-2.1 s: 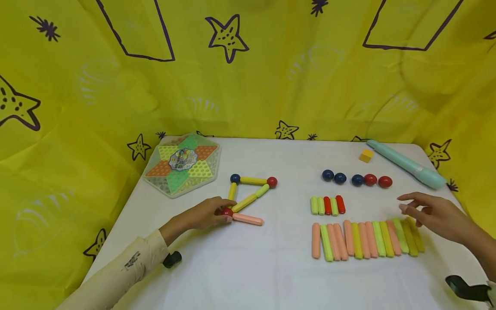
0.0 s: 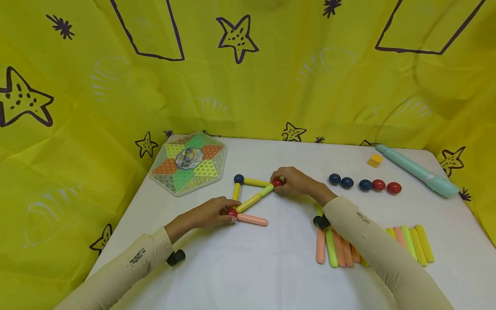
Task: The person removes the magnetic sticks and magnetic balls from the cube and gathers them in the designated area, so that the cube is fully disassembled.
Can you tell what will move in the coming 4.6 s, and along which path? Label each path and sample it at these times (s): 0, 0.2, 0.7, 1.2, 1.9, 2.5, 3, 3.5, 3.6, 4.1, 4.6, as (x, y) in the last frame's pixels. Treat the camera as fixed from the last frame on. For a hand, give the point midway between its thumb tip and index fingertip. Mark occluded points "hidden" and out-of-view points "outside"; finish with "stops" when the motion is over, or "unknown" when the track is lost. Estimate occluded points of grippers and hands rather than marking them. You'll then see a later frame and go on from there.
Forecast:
red magnetic ball: (277, 183) (278, 182) (286, 180) (321, 167) (323, 175) stops
right hand: (277, 188) (277, 188) (288, 182) (321, 168) (323, 177) (317, 167) (278, 192) (271, 199) stops

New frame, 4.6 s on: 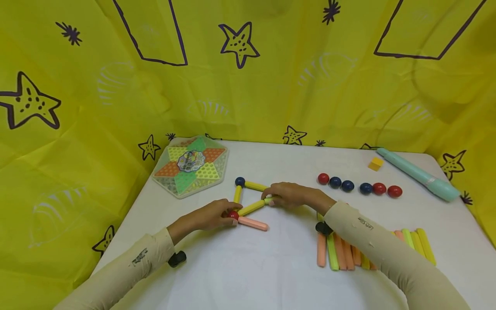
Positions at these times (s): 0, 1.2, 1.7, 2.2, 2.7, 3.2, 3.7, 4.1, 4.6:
short light green magnetic stick: (268, 201) (354, 203) (355, 211) stops
long yellow magnetic stick: (257, 187) (257, 187) (257, 187) (257, 187) (257, 187) (251, 184) (251, 182) (250, 179) (257, 170)
right hand: (270, 203) (353, 206) (354, 216) (352, 204) (270, 178) (250, 185) (250, 185) (246, 184) (257, 173)

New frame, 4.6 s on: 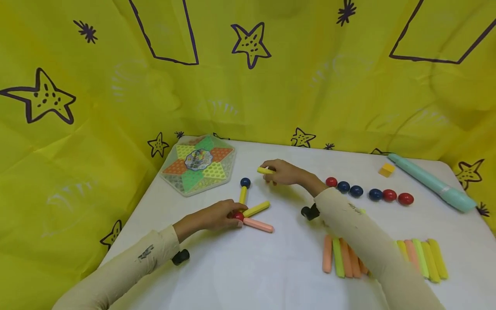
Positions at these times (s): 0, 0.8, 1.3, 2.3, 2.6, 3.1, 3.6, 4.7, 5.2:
long yellow magnetic stick: (266, 171) (429, 241) (463, 262) (448, 260) stops
dark blue magnetic ball: (245, 183) (245, 183) (245, 183) (245, 183) (245, 183) (245, 183) (245, 182) (309, 168) (317, 174)
right hand: (265, 175) (415, 229) (452, 248) (401, 217) (319, 198) (255, 181) (247, 186) (309, 171) (318, 178)

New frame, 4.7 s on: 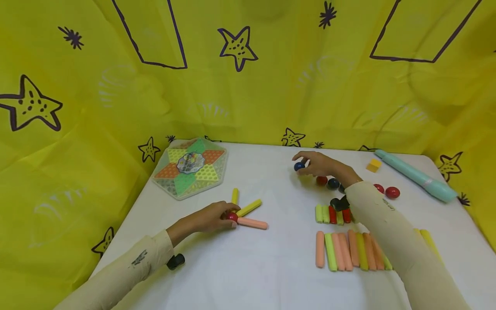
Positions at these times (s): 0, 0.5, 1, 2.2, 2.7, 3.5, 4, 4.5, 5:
dark blue magnetic ball: (299, 166) (307, 172) (308, 176) stops
long pink magnetic stick: (253, 223) (253, 223) (253, 223) (249, 223) (250, 224) (415, 235) (443, 246) (441, 252) (441, 252)
right hand: (299, 169) (308, 175) (309, 177) (256, 229) (256, 228) (404, 224) (437, 232) unknown

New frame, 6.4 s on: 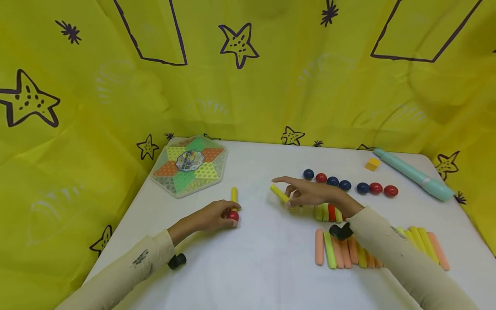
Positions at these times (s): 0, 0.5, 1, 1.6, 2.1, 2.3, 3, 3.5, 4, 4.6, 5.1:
long yellow magnetic stick: (281, 195) (419, 217) (452, 251) (447, 248) stops
long yellow magnetic stick: (234, 196) (234, 196) (234, 196) (234, 196) (235, 196) (234, 197) (243, 212) (259, 210) (258, 212) (306, 246) (306, 244)
red magnetic ball: (233, 216) (233, 217) (233, 216) (234, 220) (230, 214) (230, 214) (257, 212) (275, 207) (347, 195) (398, 190) (406, 181)
left hand: (242, 217) (242, 218) (242, 218) (242, 209) (235, 199) (238, 203) (246, 215) (262, 215) (266, 212) (310, 230) (279, 217)
right hand: (285, 195) (409, 208) (449, 237) (448, 232) (453, 229) (452, 223) (319, 203) (272, 211) (345, 196) (398, 193) (407, 183)

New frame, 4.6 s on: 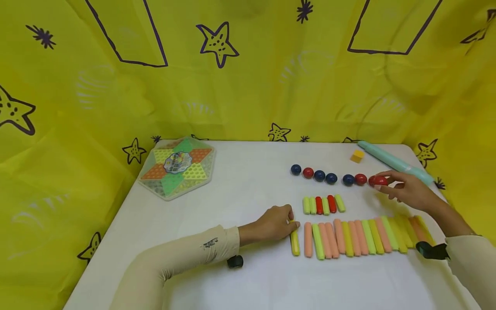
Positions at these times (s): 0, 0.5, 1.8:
red magnetic ball: (381, 181) (388, 172) (380, 177)
red magnetic ball: (373, 181) (373, 181) (374, 155)
left hand: (299, 225) (268, 213) (209, 197)
right hand: (381, 183) (390, 173) (379, 160)

